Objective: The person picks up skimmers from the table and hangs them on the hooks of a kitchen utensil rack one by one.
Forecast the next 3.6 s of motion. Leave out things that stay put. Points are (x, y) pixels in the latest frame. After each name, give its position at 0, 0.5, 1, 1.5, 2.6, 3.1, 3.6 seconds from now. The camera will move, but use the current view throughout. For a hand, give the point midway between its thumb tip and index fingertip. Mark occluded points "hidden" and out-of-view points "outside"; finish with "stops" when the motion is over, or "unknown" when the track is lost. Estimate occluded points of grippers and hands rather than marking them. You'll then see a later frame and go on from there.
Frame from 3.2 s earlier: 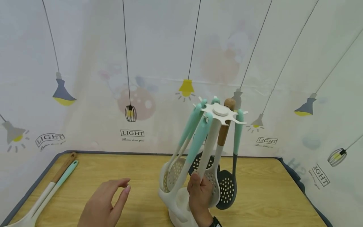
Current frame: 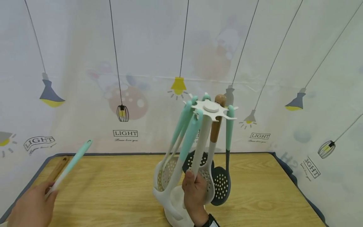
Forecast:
white skimmer with mint-green handle: (57, 184) (73, 178) (91, 180) (113, 184) (131, 190) (156, 193) (169, 193)
left hand: (61, 187) (80, 176) (97, 180) (119, 185) (140, 195) (161, 199) (171, 199)

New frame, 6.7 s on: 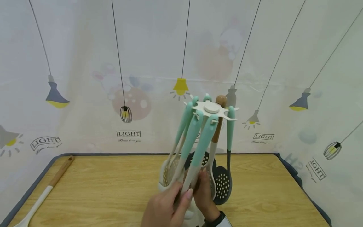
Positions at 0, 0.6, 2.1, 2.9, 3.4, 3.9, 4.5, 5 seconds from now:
white skimmer with mint-green handle: (192, 173) (194, 172) (193, 171) (187, 171) stops
left hand: (189, 188) (168, 191) (85, 192) (69, 205) (54, 210) (46, 212) (55, 195) (57, 191)

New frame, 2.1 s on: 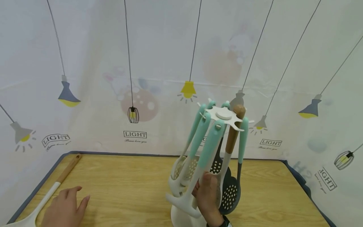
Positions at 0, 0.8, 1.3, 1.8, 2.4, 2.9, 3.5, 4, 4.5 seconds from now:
white skimmer with mint-green handle: (199, 174) (192, 174) stops
white skimmer with wooden handle: (52, 190) (52, 190) (52, 190) (52, 190) (56, 188) (59, 186) (63, 184) (74, 183) (83, 181)
left hand: (91, 190) (75, 202) (60, 207) (53, 207) (62, 191) (64, 187) (70, 184) (83, 174) (97, 170)
right hand: (204, 175) (198, 180) stops

